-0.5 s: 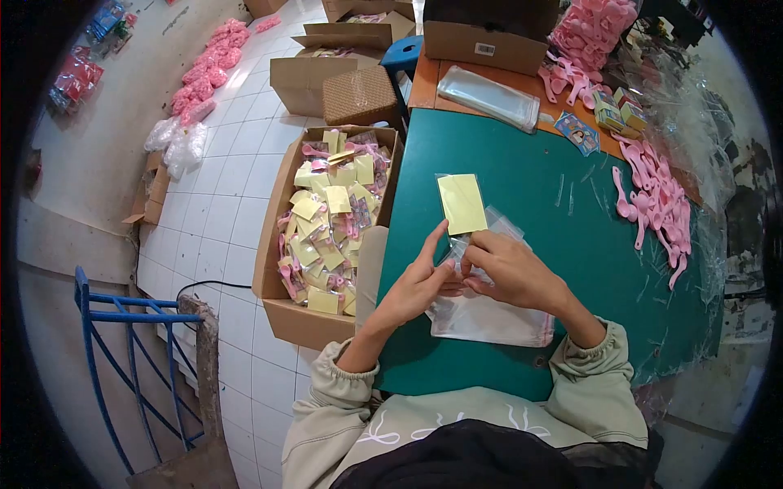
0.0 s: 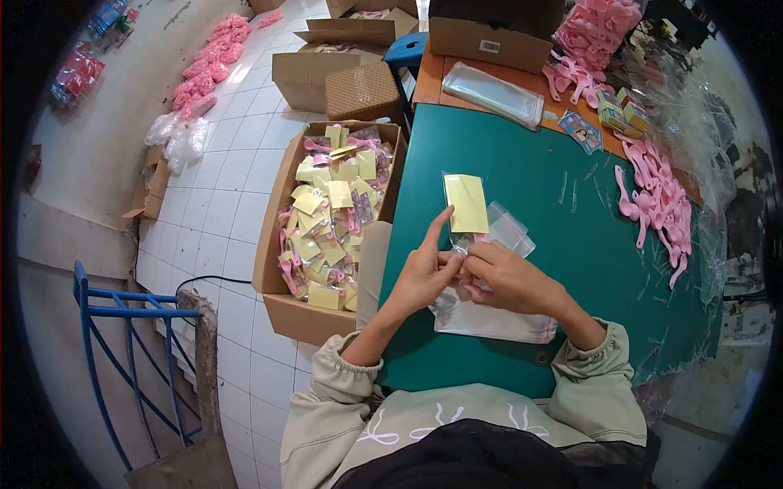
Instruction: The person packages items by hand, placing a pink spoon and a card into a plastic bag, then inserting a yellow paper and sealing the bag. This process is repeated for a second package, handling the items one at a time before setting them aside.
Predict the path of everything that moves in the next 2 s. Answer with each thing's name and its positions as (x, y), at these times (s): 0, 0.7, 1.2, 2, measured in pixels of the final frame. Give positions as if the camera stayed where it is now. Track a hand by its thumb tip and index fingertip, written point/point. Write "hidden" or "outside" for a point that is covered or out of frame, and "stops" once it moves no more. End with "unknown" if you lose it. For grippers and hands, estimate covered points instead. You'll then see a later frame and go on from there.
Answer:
left hand: (455, 254)/(447, 209) (461, 249)/(474, 242) (462, 267)/(459, 254) (455, 256)/(448, 251)
right hand: (470, 289)/(474, 277) (520, 259)/(524, 222) (502, 257)/(509, 250) (493, 240)/(495, 242)

